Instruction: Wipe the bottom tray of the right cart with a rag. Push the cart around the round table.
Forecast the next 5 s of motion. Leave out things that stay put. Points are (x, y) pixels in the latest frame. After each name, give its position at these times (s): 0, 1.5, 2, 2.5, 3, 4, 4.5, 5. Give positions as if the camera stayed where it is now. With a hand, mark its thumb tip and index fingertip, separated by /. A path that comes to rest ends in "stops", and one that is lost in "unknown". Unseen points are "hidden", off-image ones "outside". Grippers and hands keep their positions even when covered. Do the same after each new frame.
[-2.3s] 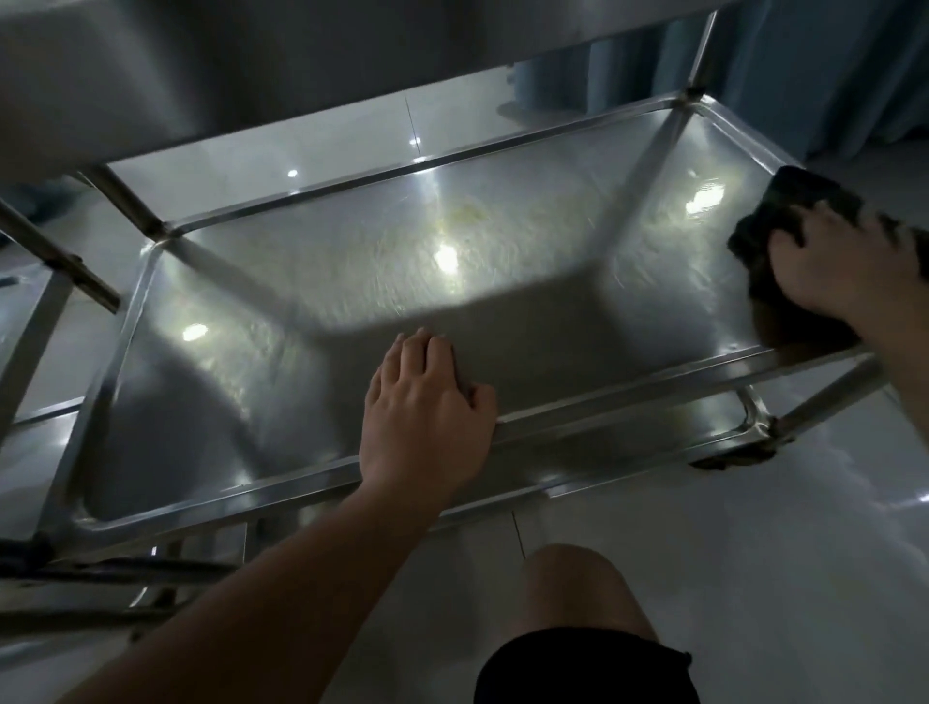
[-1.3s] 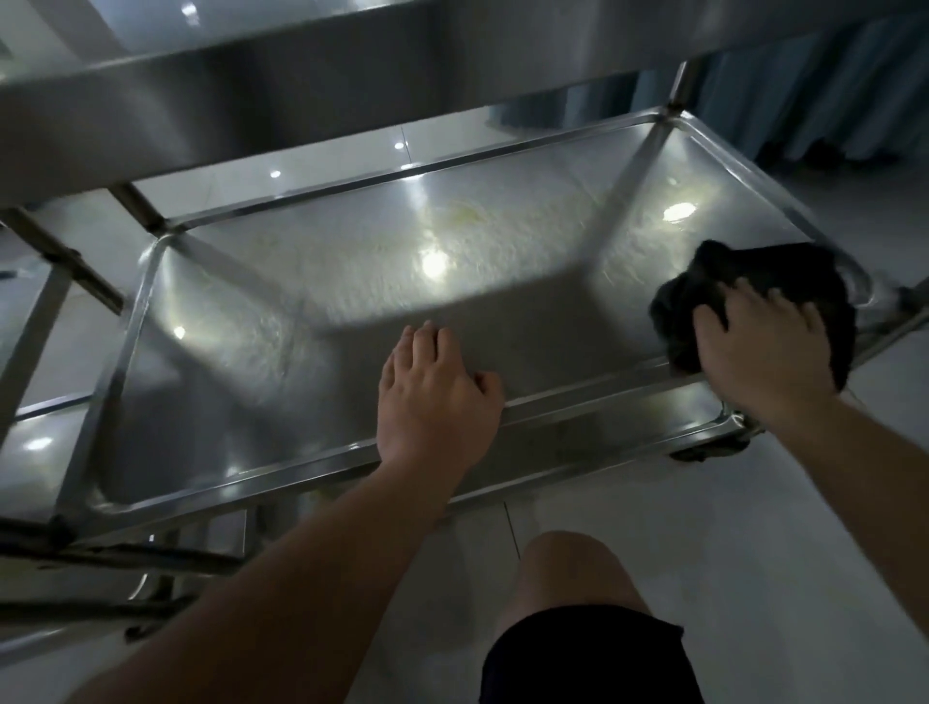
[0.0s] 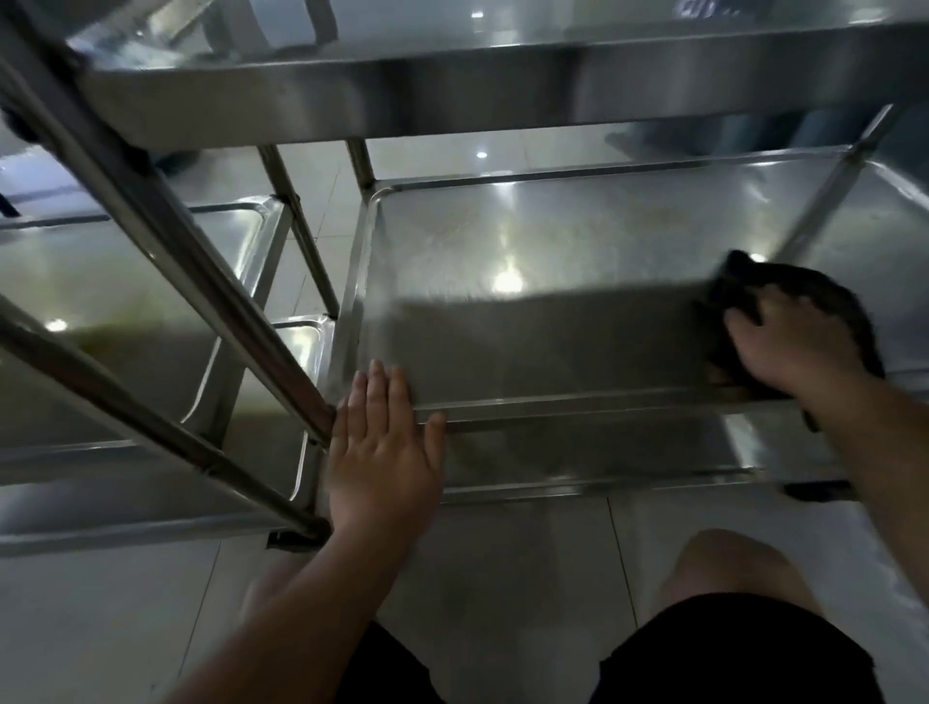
black rag: (784, 312) (508, 354) (537, 407) hidden hidden hidden hidden hidden
left hand: (434, 409)/(390, 364) (295, 347)/(295, 359) (311, 365)/(297, 377) unknown
right hand: (729, 311)/(753, 303) (476, 429)/(481, 366) (552, 456)/(505, 423) unknown

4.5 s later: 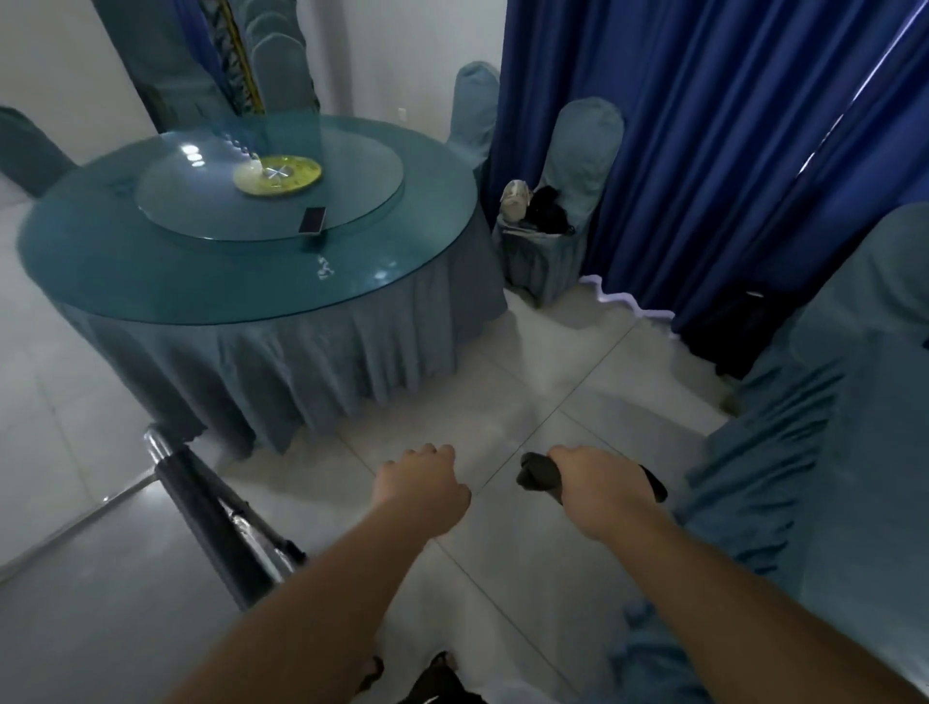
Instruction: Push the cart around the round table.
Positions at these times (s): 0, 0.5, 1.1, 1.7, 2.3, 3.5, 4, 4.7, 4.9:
black rag: (553, 473) (444, 345) (299, 312) (94, 319) outside outside outside (34, 477) (73, 497)
left hand: (465, 481)/(448, 458) (371, 368)/(354, 361) (254, 350)/(228, 361) (58, 371)/(36, 389) outside outside outside/(4, 452) (104, 422)/(130, 429) (127, 439)/(151, 443)
right hand: (573, 484)/(563, 473) (446, 345)/(453, 348) (311, 308)/(303, 310) (113, 309)/(96, 313) outside outside outside (17, 478)/(38, 483) (60, 496)/(74, 505)

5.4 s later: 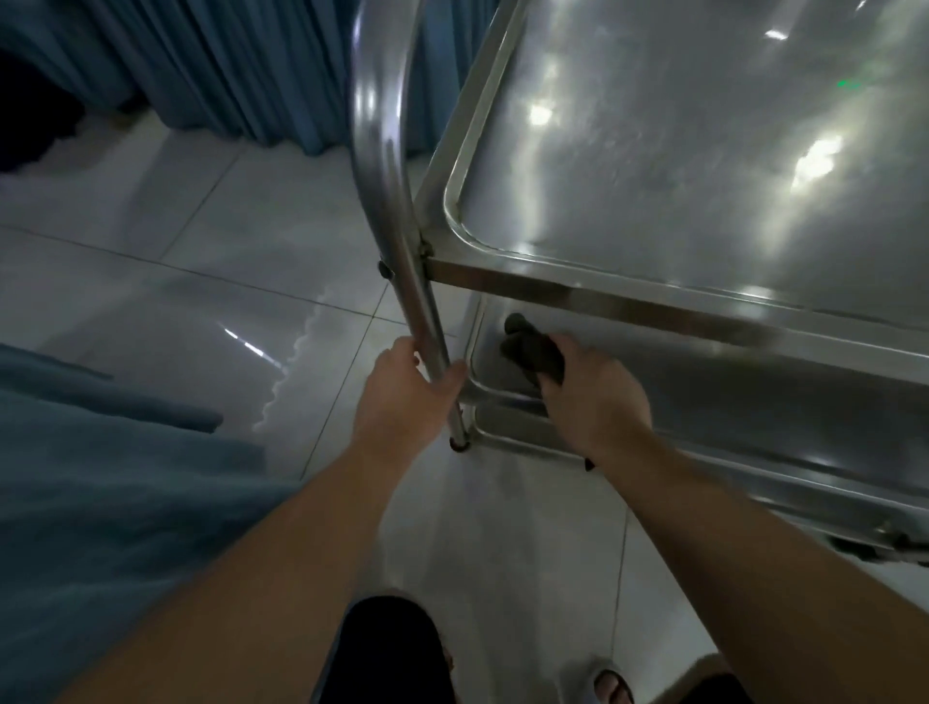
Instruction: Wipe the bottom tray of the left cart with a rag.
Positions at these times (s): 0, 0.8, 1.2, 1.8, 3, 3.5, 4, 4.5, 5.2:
black rag: (537, 356) (514, 360) (763, 362) (555, 344) (499, 356) (617, 381) (753, 412) (773, 414) outside
left hand: (463, 357)/(435, 347) (453, 335)/(446, 340) (449, 334)/(447, 343) (449, 339)/(455, 346) (447, 334)/(448, 342) (447, 341)/(431, 341) (629, 420)/(623, 408) (718, 398)/(697, 361) (720, 411)/(703, 363)
right hand: (543, 365)/(548, 337) (497, 363)/(499, 333) (739, 348)/(762, 335) (538, 354)/(533, 322) (470, 369)/(462, 339) (588, 386)/(591, 351) (725, 409)/(729, 374) (740, 420)/(729, 383) outside

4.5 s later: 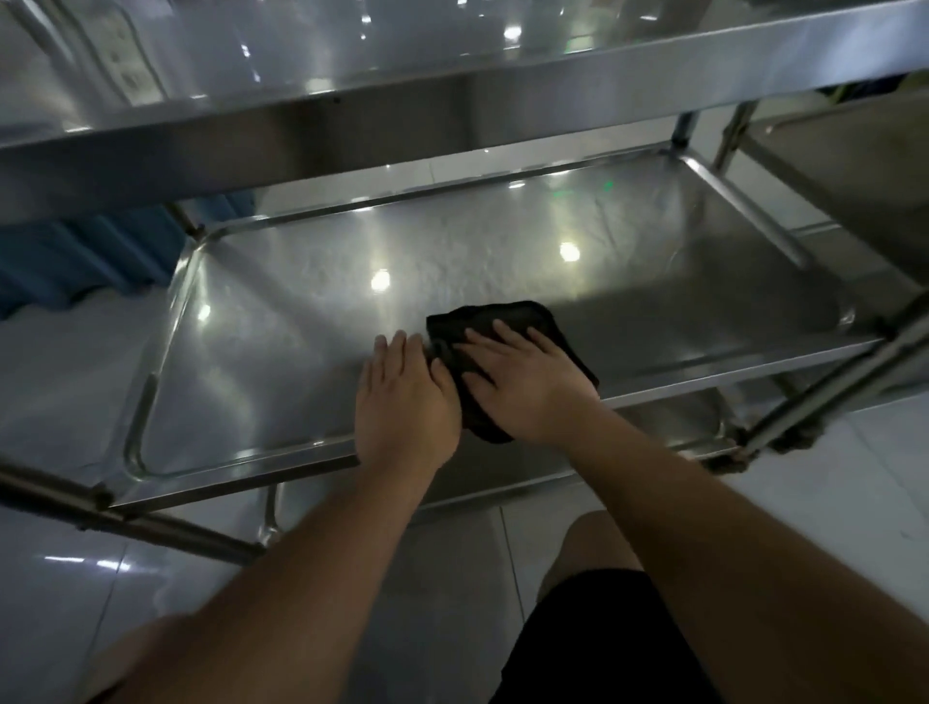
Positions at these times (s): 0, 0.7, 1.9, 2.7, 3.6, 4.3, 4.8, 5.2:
black rag: (501, 353) (739, 300) (546, 311) (390, 291) (669, 329) (541, 348) (459, 376) (380, 418)
left hand: (434, 359)/(414, 333) (446, 373)/(423, 333) (445, 375)/(425, 335) (453, 376)/(427, 331) (449, 372)/(421, 332) (304, 404)/(300, 369) (308, 415)/(301, 378) (303, 410)/(303, 374)
right hand: (464, 372)/(454, 342) (694, 293)/(704, 273) (533, 330)/(514, 303) (371, 310)/(361, 291) (626, 323)/(652, 298) (505, 361)/(520, 323) (403, 414)/(449, 359) (371, 449)/(364, 421)

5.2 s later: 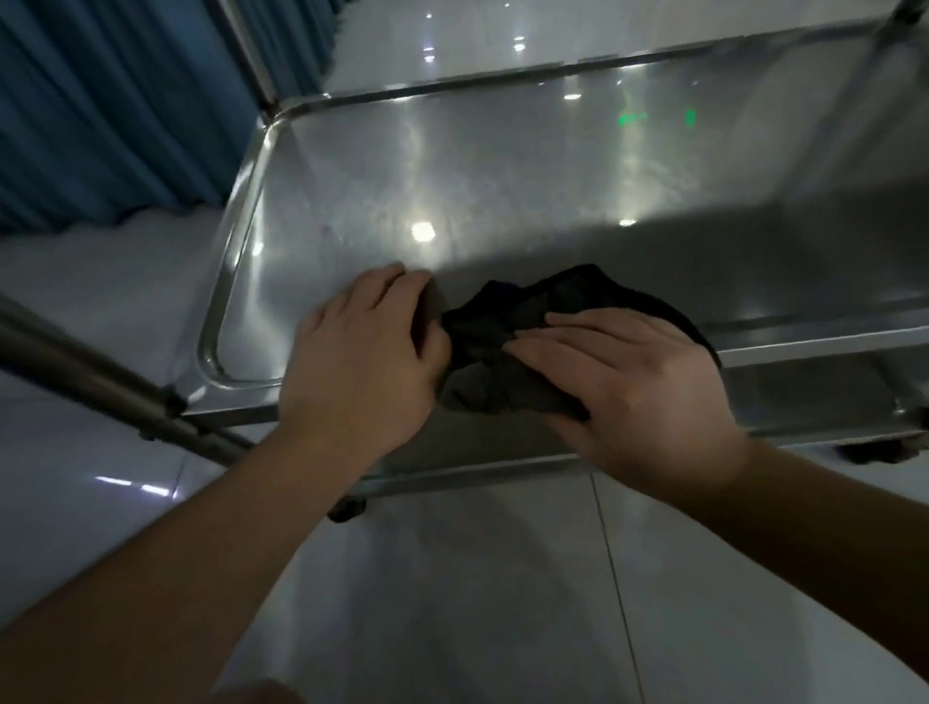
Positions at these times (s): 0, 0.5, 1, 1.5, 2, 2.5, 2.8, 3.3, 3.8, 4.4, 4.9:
black rag: (544, 337) (512, 544) (449, 457) (349, 442) (589, 411) (412, 386) (399, 380) (437, 347) (358, 453) (354, 400) (479, 438)
left hand: (433, 318)/(421, 277) (410, 400)/(409, 356) (341, 539)/(346, 534) (303, 458)/(299, 461) (308, 463)/(307, 476) (304, 465)/(303, 478) (302, 466)/(299, 479) (301, 468)/(295, 484) (300, 469)/(298, 480) (300, 467)/(299, 483) (297, 472)/(303, 476)
right hand: (529, 378)/(520, 339) (510, 538)/(485, 510) (448, 468)/(448, 442) (320, 485)/(310, 460) (571, 428)/(587, 393) (378, 401)/(396, 368) (382, 400)/(382, 370) (405, 356)/(424, 334) (339, 494)/(333, 452) (323, 421)/(323, 389) (461, 467)/(454, 428)

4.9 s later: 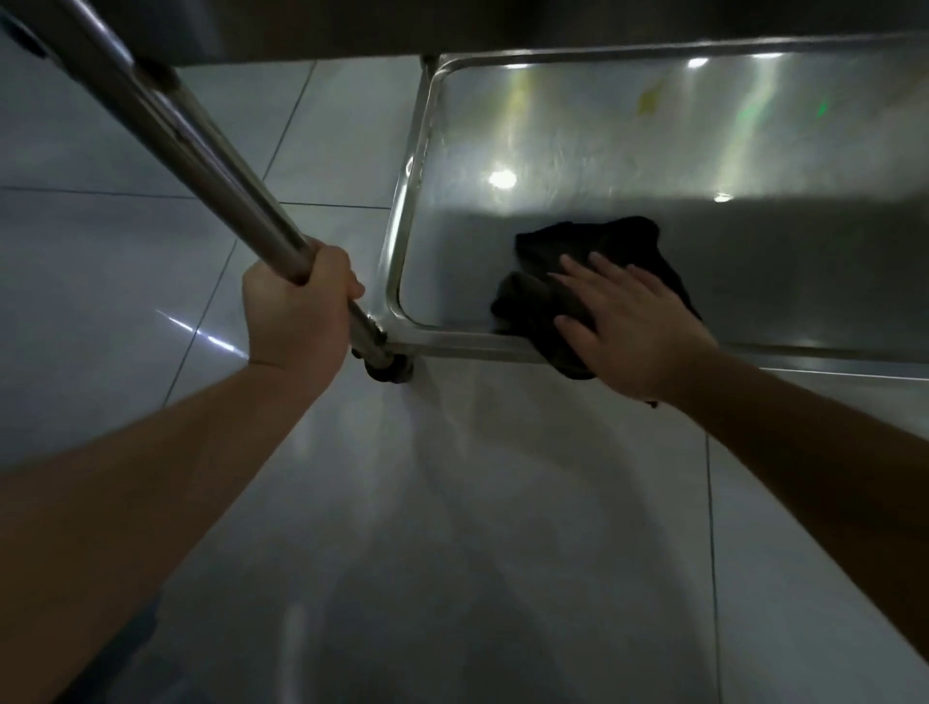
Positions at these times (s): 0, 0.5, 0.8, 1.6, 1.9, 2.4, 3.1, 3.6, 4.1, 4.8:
black rag: (588, 287) (741, 291) outside outside outside outside (920, 212) outside (790, 250) (629, 253)
left hand: (333, 260)/(341, 264) (537, 398)/(541, 385) (699, 363)/(699, 344) (754, 290)/(705, 244) (766, 297)/(700, 245) (757, 297)/(700, 247) (750, 295)/(703, 245) (745, 283)/(695, 235) (518, 284)/(490, 247) (504, 294)/(471, 257)
right hand: (557, 317)/(550, 273) (720, 327)/(694, 275) outside outside outside outside (876, 243)/(883, 191) outside (762, 271)/(766, 219) (597, 285)/(595, 234)

